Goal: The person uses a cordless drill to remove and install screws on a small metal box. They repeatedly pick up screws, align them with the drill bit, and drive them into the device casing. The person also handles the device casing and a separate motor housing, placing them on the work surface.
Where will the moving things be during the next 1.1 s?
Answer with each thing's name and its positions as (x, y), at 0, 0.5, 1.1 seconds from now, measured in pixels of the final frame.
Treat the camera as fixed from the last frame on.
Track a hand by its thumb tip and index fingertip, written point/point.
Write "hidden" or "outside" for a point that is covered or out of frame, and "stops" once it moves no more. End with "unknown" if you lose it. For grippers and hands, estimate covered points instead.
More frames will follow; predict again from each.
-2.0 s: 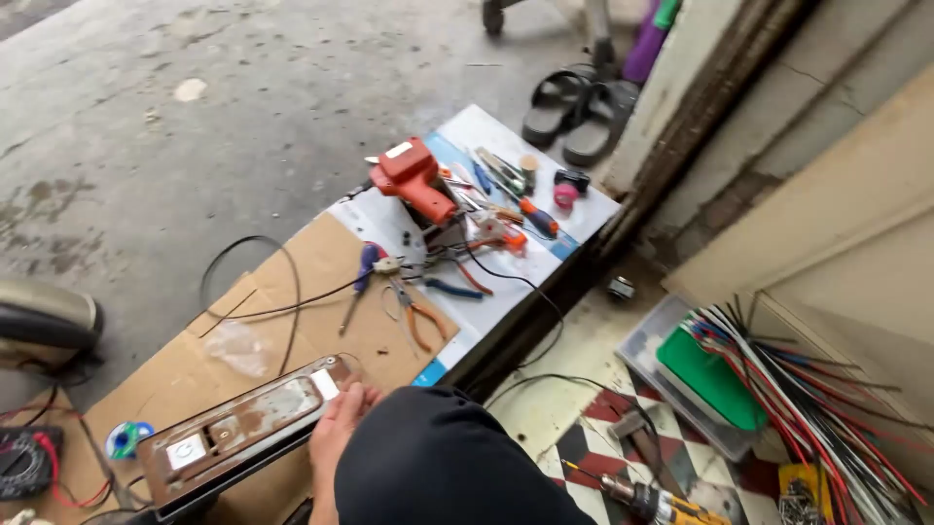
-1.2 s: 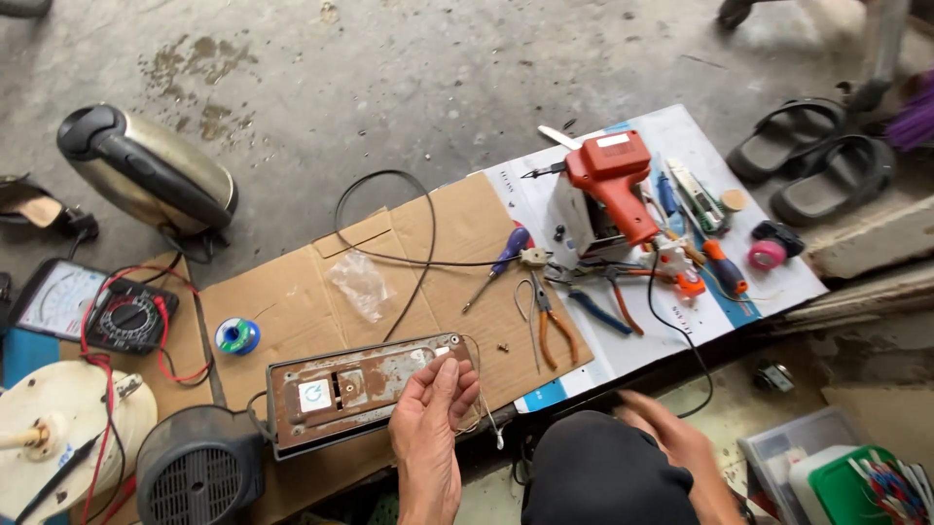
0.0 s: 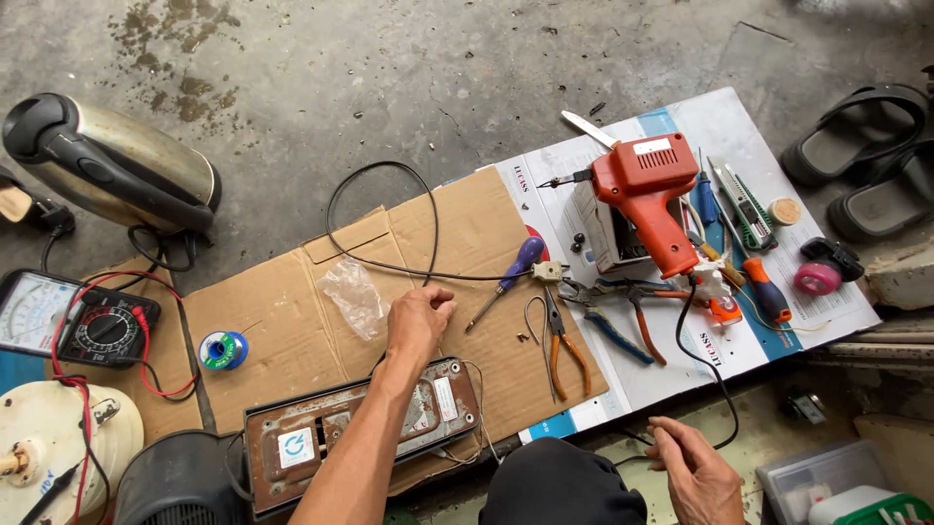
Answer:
left hand: (449, 307)/(451, 296) (444, 312)/(445, 312) (448, 322)/(446, 321)
right hand: (659, 440)/(652, 429) (664, 452)/(657, 441) (663, 459)/(661, 449)

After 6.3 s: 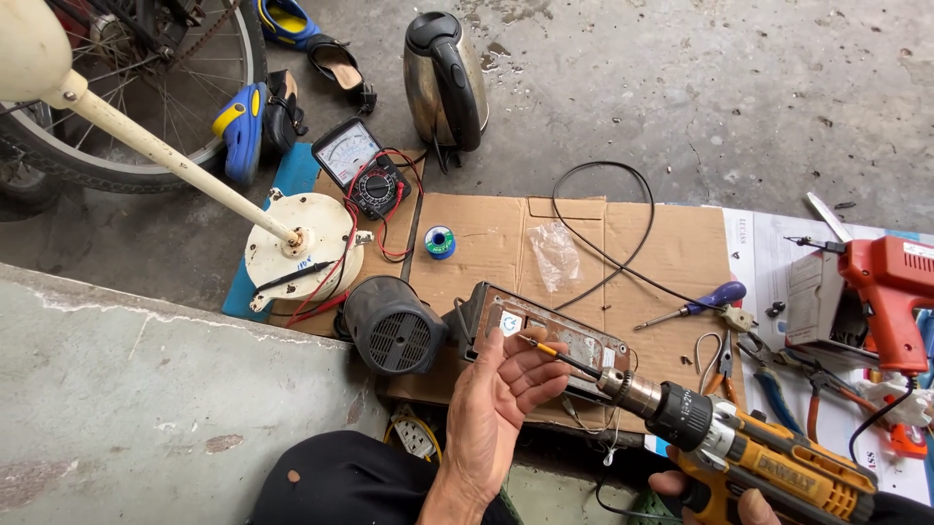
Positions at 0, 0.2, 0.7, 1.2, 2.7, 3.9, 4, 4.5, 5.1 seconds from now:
yellow and black cordless drill: (759, 464) (753, 448) (748, 430) (741, 368) (692, 288) (689, 279) (678, 281) (661, 268) (661, 293)
rusty metal casing with black motor housing: (552, 344) (552, 344) (552, 344) (552, 344) (537, 336) (534, 334) (537, 337) (545, 341) (548, 346)
small dark screw: (525, 338) (525, 328) (523, 316) (513, 299) (495, 289) (490, 289) (490, 291) hidden hidden
left hand: (492, 335)/(544, 333) (495, 335)/(543, 323) (499, 336)/(535, 326) (500, 383)/(477, 379) (523, 350)/(491, 358) (517, 350)/(485, 354) (518, 356)/(486, 365) (492, 311)/(487, 283) (509, 301)/(505, 297)
right hand: (751, 478)/(725, 413) (750, 465)/(720, 403) (742, 445)/(715, 391) (708, 397)/(689, 354) (659, 329)/(649, 323) (653, 325)/(659, 321) (645, 321)/(652, 334) (626, 320)/(624, 322) (610, 332)/(624, 341)

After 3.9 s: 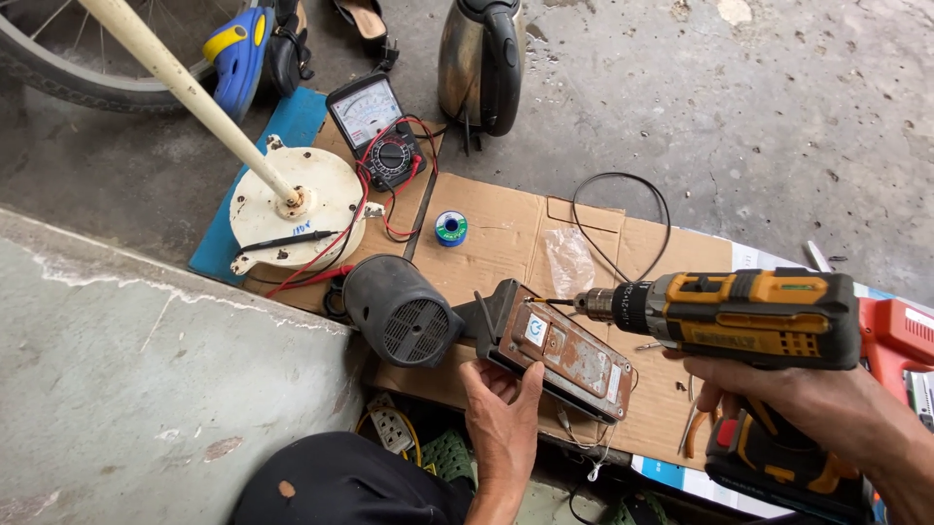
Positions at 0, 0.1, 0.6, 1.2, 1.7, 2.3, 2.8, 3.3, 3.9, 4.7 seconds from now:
yellow and black cordless drill: (744, 332) (735, 332) (733, 319) (750, 350) outside outside outside outside (851, 444) (811, 445)
rusty metal casing with black motor housing: (562, 354) (563, 357) (576, 365) (568, 368) (580, 369) stops
small dark screw: hidden hidden hidden hidden hidden hidden (607, 312) (671, 285) (578, 301) (559, 310)
left hand: (544, 368)/(503, 365) (543, 374)/(501, 376) (524, 323)/(524, 294) (536, 314)/(533, 309) (647, 347)/(648, 345) (639, 325)/(641, 322) (599, 337)/(597, 329) (663, 294)/(667, 284) (567, 301)/(577, 309) (549, 305)/(553, 313)
right hand: (700, 370)/(701, 366) (695, 366)/(694, 379) (690, 365)/(678, 365) (691, 380)/(696, 390) outside outside outside outside/(913, 455) (805, 464)/(767, 417) (749, 463)/(716, 430)

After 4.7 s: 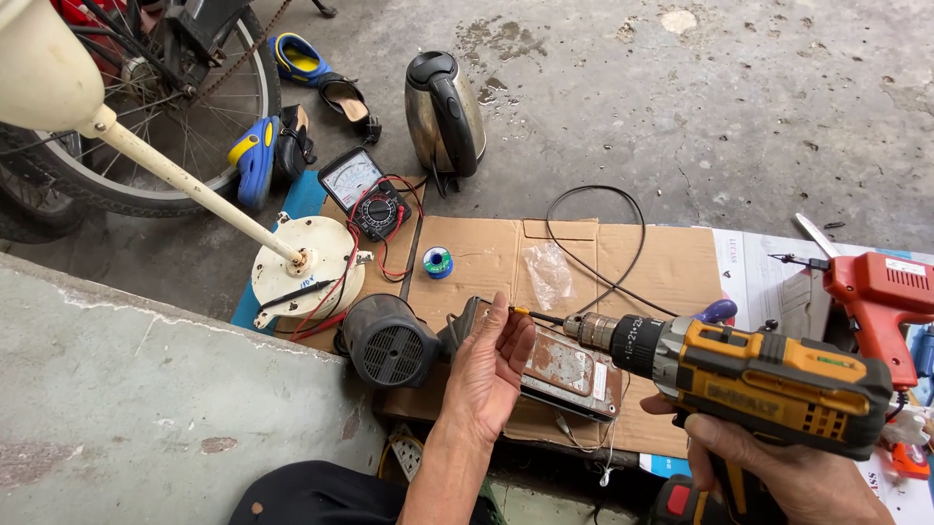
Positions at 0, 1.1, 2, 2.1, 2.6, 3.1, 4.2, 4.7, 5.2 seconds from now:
yellow and black cordless drill: (752, 391) (703, 345) (692, 336) (685, 330) (661, 266) (665, 256) stops
rusty metal casing with black motor housing: (544, 365) (544, 365) (544, 365) (544, 365) (547, 348) stops
small dark screw: (508, 308) (495, 307) stops
left hand: (495, 304)/(506, 311) (510, 323)/(515, 308) (517, 318)/(524, 300) (514, 317)/(522, 299) (502, 330)/(470, 308) stops
right hand: (695, 417)/(670, 393) (662, 376)/(649, 366) (656, 366)/(646, 354) (650, 361)/(639, 354) (628, 306)/(623, 310) (638, 300)/(633, 296) (638, 308)/(645, 316) stops

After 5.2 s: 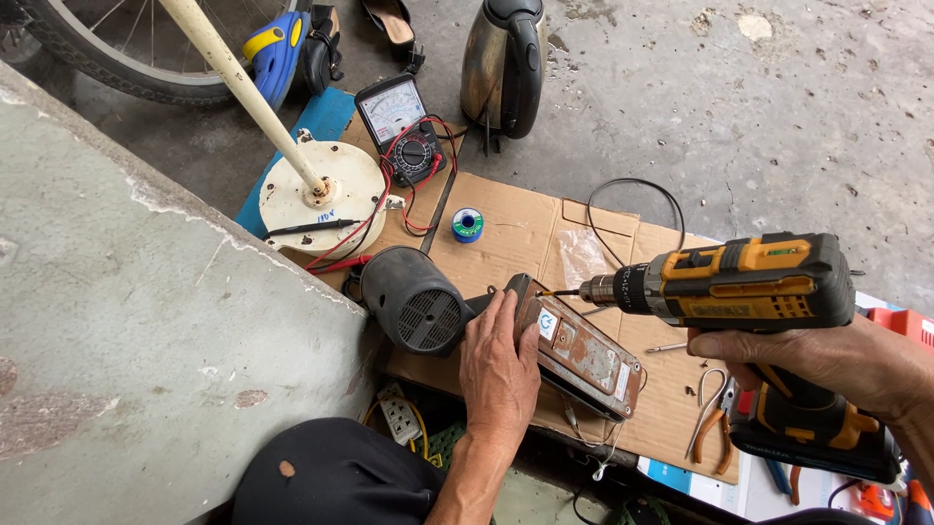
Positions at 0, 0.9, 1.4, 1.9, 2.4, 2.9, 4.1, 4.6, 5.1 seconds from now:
yellow and black cordless drill: (737, 293) (730, 303) (723, 301) (714, 298) (705, 295) outside outside outside outside
small round rubber foot with screw: hidden hidden hidden hidden hidden hidden (798, 372) (682, 366) (644, 369)
small round rubber foot with screw: hidden hidden hidden hidden hidden hidden hidden (663, 392) (616, 400)
left hand: (535, 331)/(513, 299) (537, 332)/(513, 299) (535, 332)/(512, 298) (536, 333)/(512, 300) (534, 332)/(510, 296) (600, 358)/(593, 317) (799, 374)/(794, 372) (667, 373)/(677, 372) (631, 372)/(639, 367)
right hand: (705, 344)/(706, 348) (759, 358)/(738, 333) unknown

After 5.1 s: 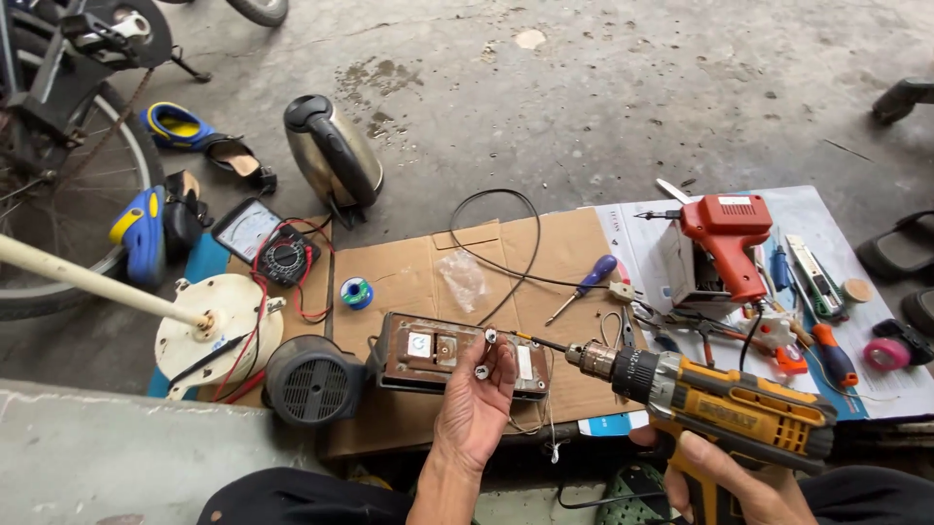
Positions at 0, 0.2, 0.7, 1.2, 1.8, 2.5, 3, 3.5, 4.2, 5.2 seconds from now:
yellow and black cordless drill: (725, 413) (720, 420) (715, 418) (729, 432) (692, 436) (672, 394) (658, 368) (650, 361) (646, 361) (716, 372)
small round rubber foot with screw: (490, 335) (490, 339) (497, 342) (515, 351) (539, 388) (538, 384) (525, 382) (521, 383) (522, 381) (530, 380)
small round rubber foot with screw: (480, 372) (481, 375) (484, 375) (508, 401) (533, 427) (532, 425) hidden hidden hidden hidden
left hand: (477, 343)/(490, 336) (474, 344)/(490, 342) (482, 347)/(495, 348) (512, 352)/(521, 356) (530, 396)/(540, 395) (532, 396)/(539, 390) (535, 418)/(543, 414) (511, 413)/(511, 401) (515, 413)/(515, 401) (517, 398)/(525, 396)
right hand: (692, 442)/(676, 392) (684, 446)/(667, 395) (676, 450)/(664, 404) (689, 463)/(675, 422) (662, 456)/(654, 437) (639, 420)/(635, 419) (632, 402)/(631, 399) (624, 397)/(629, 407) (622, 396)/(627, 406) (679, 403)/(676, 411)

